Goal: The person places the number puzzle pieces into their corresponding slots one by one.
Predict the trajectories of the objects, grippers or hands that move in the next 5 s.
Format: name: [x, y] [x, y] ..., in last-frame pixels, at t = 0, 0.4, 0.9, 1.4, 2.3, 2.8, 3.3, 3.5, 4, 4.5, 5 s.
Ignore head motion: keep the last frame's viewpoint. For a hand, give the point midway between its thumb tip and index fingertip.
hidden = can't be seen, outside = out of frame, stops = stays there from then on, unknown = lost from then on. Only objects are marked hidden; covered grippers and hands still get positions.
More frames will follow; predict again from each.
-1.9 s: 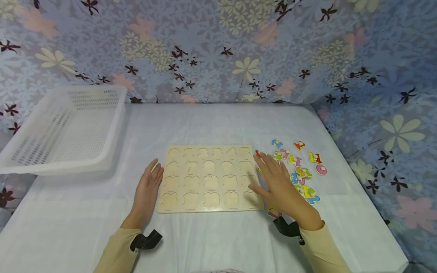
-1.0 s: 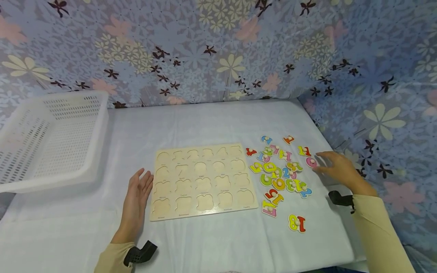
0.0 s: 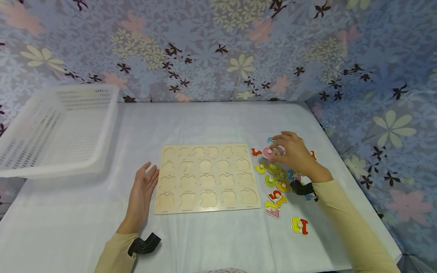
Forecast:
pink number 0 puzzle piece: [268, 152] [204, 152] [167, 151] stops
yellow and red number 11 puzzle piece: [310, 155] [310, 155] [310, 155] [310, 155] [310, 155] [310, 155] [310, 154] [311, 153] [266, 159] [206, 169] [178, 176]
right hand: [275, 154] [211, 151] [177, 153] [173, 152] [262, 166] [315, 153] [313, 154] [313, 154] [270, 161] [214, 171] [184, 178]

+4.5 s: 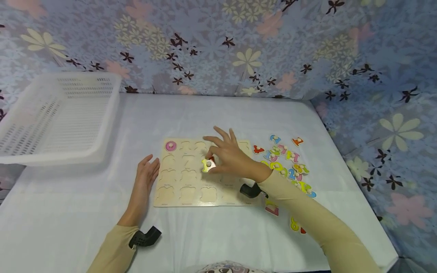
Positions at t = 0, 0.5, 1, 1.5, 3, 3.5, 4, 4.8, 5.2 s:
yellow and red number 11 puzzle piece: [208, 165] [180, 170] [166, 175] stops
orange number 1 puzzle piece: [298, 141] [298, 141] [298, 141] [298, 141] [298, 141] [298, 141] [289, 135] [196, 146] [186, 146]
right hand: [216, 167] [185, 173] [173, 178] [174, 179] [306, 140] [305, 143] [295, 138] [204, 147] [192, 147]

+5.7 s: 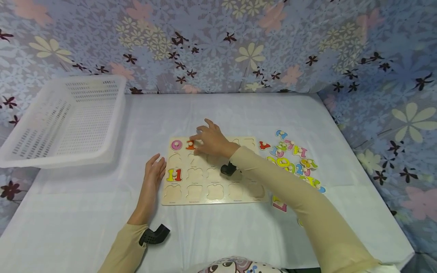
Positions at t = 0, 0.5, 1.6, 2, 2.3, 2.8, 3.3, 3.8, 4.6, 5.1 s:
red and yellow number 18 puzzle piece: [308, 220] [308, 220] [308, 220] [308, 220] [308, 220] [308, 220] [309, 219] [315, 217] [280, 192] [223, 189]
right hand: [198, 146] [234, 151] [314, 149] [318, 160] [317, 177] [313, 217] [312, 218] [320, 218] [286, 196] [231, 192]

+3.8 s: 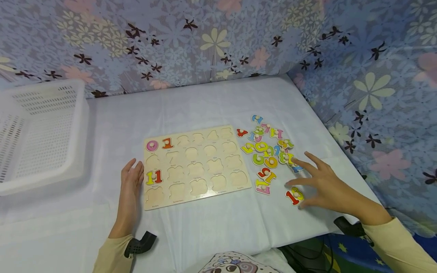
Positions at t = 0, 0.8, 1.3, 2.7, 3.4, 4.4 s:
red and yellow number 18 puzzle piece: [295, 196] [260, 177] [204, 183] [197, 186] stops
pink number 7 puzzle piece: [266, 127] [266, 127] [266, 127] [266, 127] [264, 127] [247, 136]
right hand: [298, 196] [264, 181] [211, 186] [228, 154] [269, 125] [250, 137]

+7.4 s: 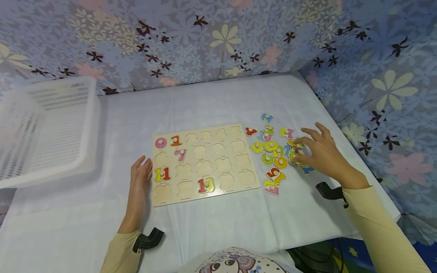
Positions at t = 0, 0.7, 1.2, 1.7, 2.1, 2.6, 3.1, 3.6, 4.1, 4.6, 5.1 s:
orange-yellow number 9 puzzle piece: [280, 162] [280, 162] [281, 161] [228, 150] [218, 149] stops
right hand: [298, 153] [291, 165] [287, 165] [235, 152] [224, 150] [223, 150] [222, 150] [225, 150] [275, 145] [310, 149] [284, 150]

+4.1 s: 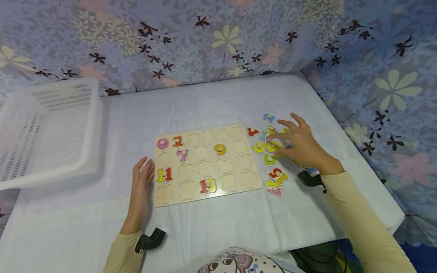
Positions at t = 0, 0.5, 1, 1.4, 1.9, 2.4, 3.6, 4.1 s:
yellow number 8 puzzle piece: [273, 146] [273, 146] [273, 146] [272, 146] [242, 143] [199, 151] stops
right hand: [277, 146] [312, 150] [286, 151] [276, 150] [247, 144] [209, 154] [246, 135] [278, 119]

